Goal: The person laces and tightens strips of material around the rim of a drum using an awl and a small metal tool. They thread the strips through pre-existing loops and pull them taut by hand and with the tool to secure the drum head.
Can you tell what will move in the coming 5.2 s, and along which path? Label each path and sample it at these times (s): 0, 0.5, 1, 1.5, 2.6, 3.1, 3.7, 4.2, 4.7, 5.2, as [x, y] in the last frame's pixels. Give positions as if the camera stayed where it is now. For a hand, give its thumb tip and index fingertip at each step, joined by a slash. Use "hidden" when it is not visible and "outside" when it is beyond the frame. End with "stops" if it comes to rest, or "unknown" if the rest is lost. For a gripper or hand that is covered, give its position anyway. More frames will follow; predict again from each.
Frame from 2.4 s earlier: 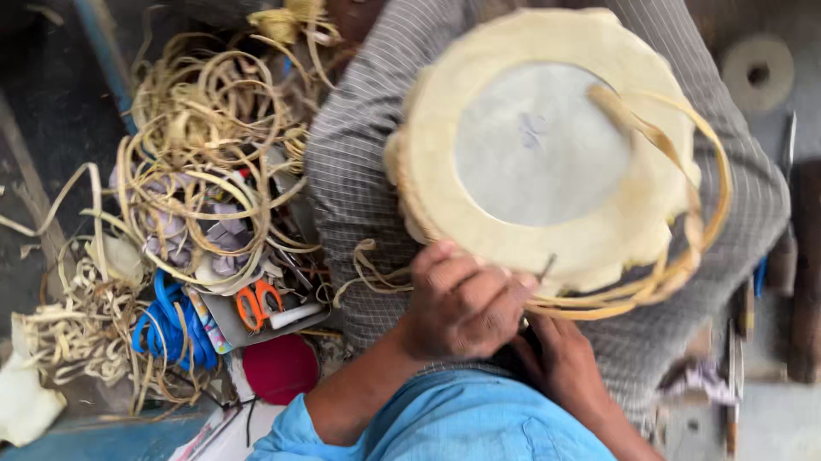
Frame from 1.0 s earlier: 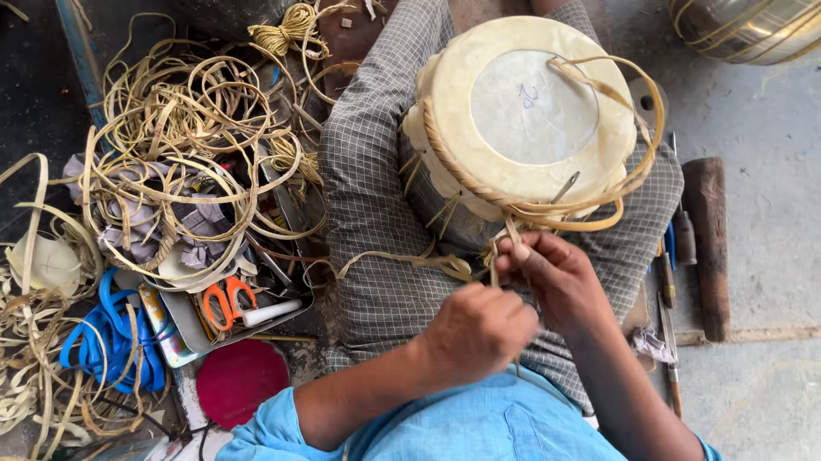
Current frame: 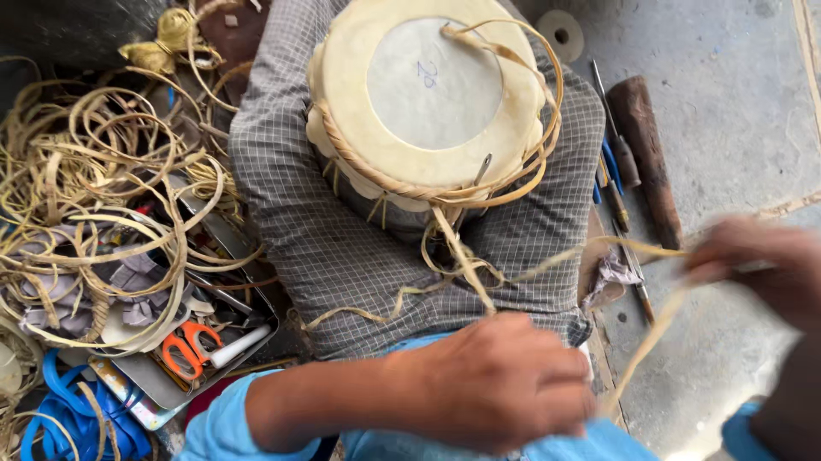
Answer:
thin rawhide lacing strip: [564, 327] [449, 229] [482, 282] [472, 254] [470, 180] [471, 181] [472, 183] [477, 177] [474, 171] [497, 201]
left hand: [568, 420]/[558, 391] [278, 195]/[274, 194] [375, 298]/[385, 297] [515, 282]/[503, 222] [484, 166]/[478, 161] [484, 173]/[482, 158] [484, 170]/[480, 166] [485, 172]/[480, 168] [480, 177]/[476, 166] [488, 233]/[488, 219]
right hand: [680, 309]/[660, 307] [634, 313]/[616, 295] [596, 284]/[573, 266] [503, 278]/[493, 255] [511, 161]/[518, 151] [498, 169]/[500, 148] [498, 169]/[499, 152] [493, 173]/[498, 160] [496, 174]/[499, 162] [501, 165]/[509, 153]

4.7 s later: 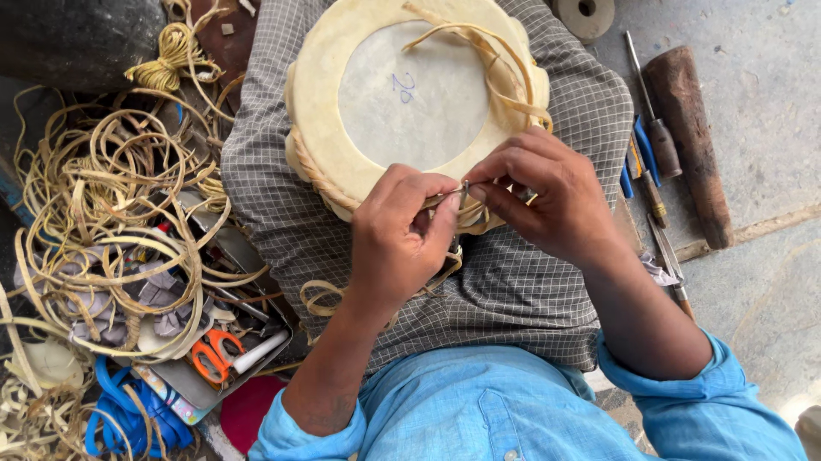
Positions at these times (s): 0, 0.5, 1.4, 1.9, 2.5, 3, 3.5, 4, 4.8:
metal drum with hide head: [414, 105] [414, 105] [414, 105] [414, 105] [414, 105] [408, 109] [435, 106] [420, 104] [419, 88]
long awl with wooden handle: [464, 190] [464, 190] [466, 263] [463, 269] [460, 276] [440, 263] [449, 257] [449, 257] [471, 223]
thin rawhide lacing strip: [446, 196] [471, 229] [420, 283] stops
left hand: [454, 202]/[449, 191] [467, 263]/[464, 248] [139, 56]/[152, 41] unknown
right hand: [476, 193]/[478, 180] [478, 185]/[485, 173] [460, 283]/[456, 250] [474, 300]/[467, 279] [457, 283]/[442, 259] [448, 278]/[437, 247] [446, 271]/[443, 239] [438, 273]/[446, 245] [407, 344]/[391, 313]

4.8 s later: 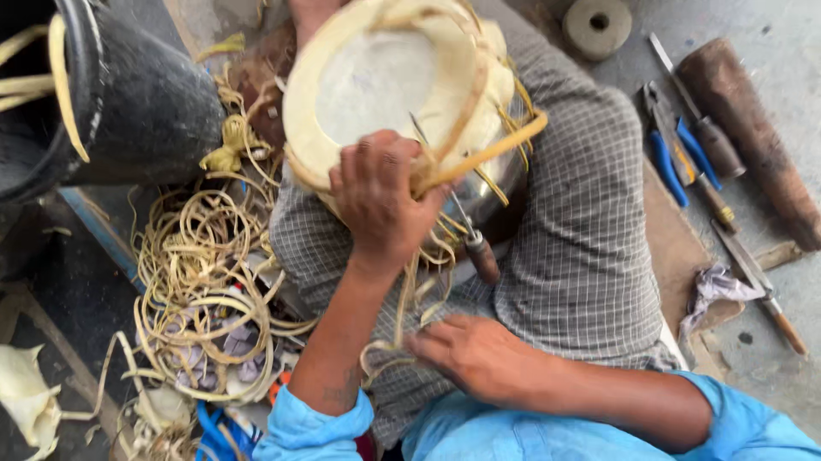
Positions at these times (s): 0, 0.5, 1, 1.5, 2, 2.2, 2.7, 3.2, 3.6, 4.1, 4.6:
metal drum with hide head: [404, 115] [437, 107] [467, 116] [452, 116] [457, 113] [453, 116] [461, 115] [448, 114] [439, 114] [413, 119] [413, 119]
long awl with wooden handle: [470, 233] [506, 210] [532, 217] [520, 215] [511, 225] [511, 213] [478, 135] [507, 201] [538, 207] [533, 204] [510, 222]
left hand: [461, 175]/[416, 146] [443, 143]/[407, 130] [412, 117]/[391, 114] [408, 109]/[397, 80] [427, 106]/[410, 78] [425, 101]/[407, 75] [452, 120]/[427, 103] [442, 115]/[421, 94] [530, 167]/[499, 111] [424, 166]/[442, 127] [107, 201]/[59, 170]
right hand: [442, 360]/[421, 329] [537, 291]/[534, 232] [595, 304]/[581, 238] [577, 296]/[547, 247] [533, 292]/[537, 244] [534, 273]/[534, 226] [523, 202]/[513, 151] [528, 271]/[535, 215] [541, 273]/[542, 223] [536, 270]/[543, 218] [540, 245]/[537, 218]

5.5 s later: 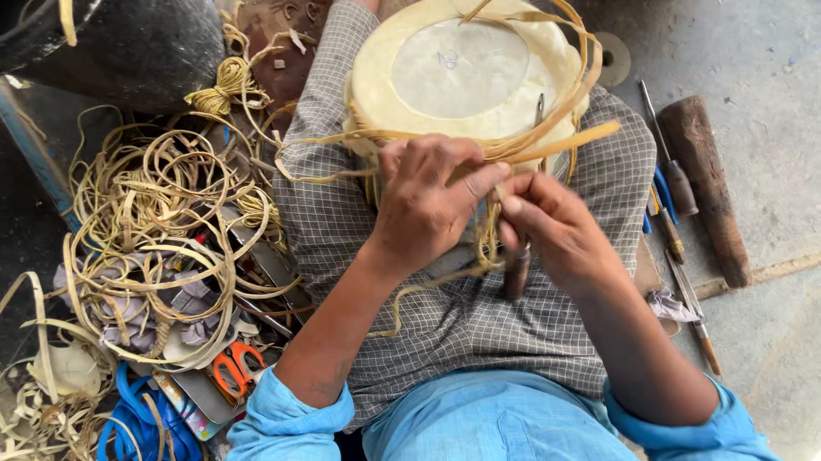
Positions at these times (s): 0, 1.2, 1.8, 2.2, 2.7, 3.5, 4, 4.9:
metal drum with hide head: [464, 96] [464, 96] [464, 96] [464, 96] [464, 96] [471, 65] [463, 51] [480, 89]
long awl with wooden handle: [517, 262] [517, 262] [517, 262] [517, 262] [517, 262] [517, 262] [522, 176] [583, 147]
thin rawhide lacing strip: [494, 205] [584, 140] [478, 122] [484, 119] [498, 112] [347, 149] stops
left hand: [481, 189]/[493, 171] [524, 135]/[518, 110] [493, 109]/[484, 112] [499, 109]/[491, 108] [499, 118]/[487, 107] [493, 147]/[487, 104] [486, 132]/[477, 100] [423, 74]/[407, 59]
right hand: [512, 202]/[500, 205] [614, 101]/[667, 87] [528, 95]/[522, 85] [519, 107]/[515, 84] [509, 105]/[512, 100] [669, 116]/[672, 68] [481, 253]/[496, 218] [558, 287]/[566, 228]

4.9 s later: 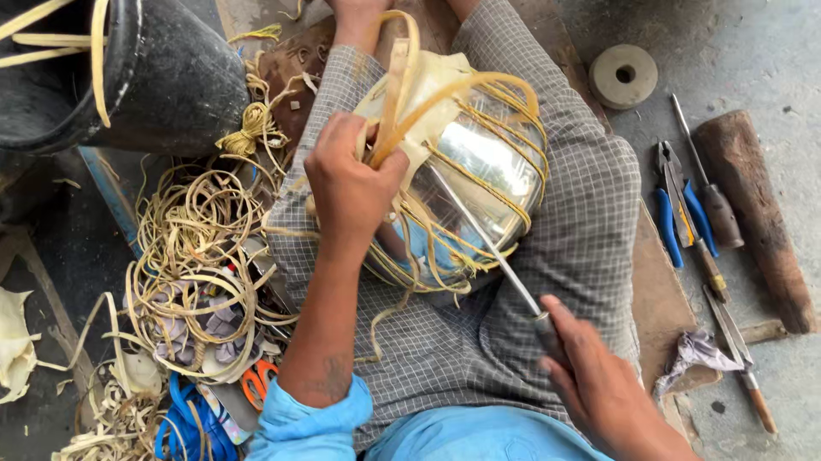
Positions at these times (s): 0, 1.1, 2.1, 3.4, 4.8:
metal drum with hide head: [443, 173] [435, 164] [438, 172] [434, 174] [409, 174]
long awl with wooden handle: [511, 275] [483, 225] [526, 259] [491, 274] [403, 313]
thin rawhide lacing strip: [413, 237] [413, 237] [413, 237] [413, 237] [543, 346]
left hand: [393, 152]/[374, 142] [408, 141]/[391, 108] [395, 146]/[380, 116] [433, 223]/[416, 189] [427, 316]/[408, 302]
right hand: [543, 363]/[551, 301] [497, 288]/[512, 246] [568, 337]/[561, 291] [524, 300]/[525, 272] [800, 441]/[751, 384]

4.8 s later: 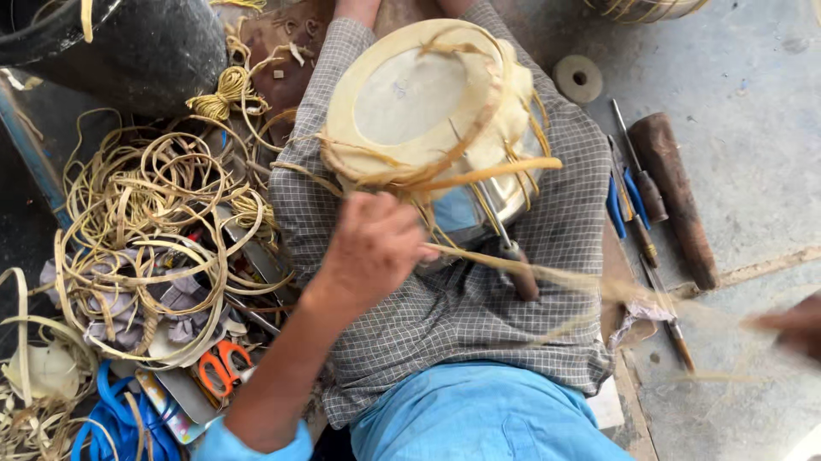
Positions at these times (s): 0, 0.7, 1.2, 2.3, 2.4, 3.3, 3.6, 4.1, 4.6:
thin rawhide lacing strip: [552, 273] [445, 279] [463, 257] [425, 128] [425, 126] [423, 132] [424, 139] [439, 134] [457, 132]
left hand: [438, 257]/[421, 243] [255, 283]/[267, 276] [502, 275]/[497, 225] [446, 127]/[443, 119] [446, 128]/[441, 121] [438, 127]/[433, 128] [445, 141]/[439, 141] [462, 145]/[447, 142] [458, 211]/[454, 160]
right hand: [723, 361]/[688, 321] [643, 288]/[626, 281] [498, 258]/[488, 243] [475, 125]/[463, 111] [474, 124]/[464, 113] [472, 129]/[463, 116] [471, 133]/[464, 118] [466, 139]/[464, 127] [476, 129]/[480, 115]

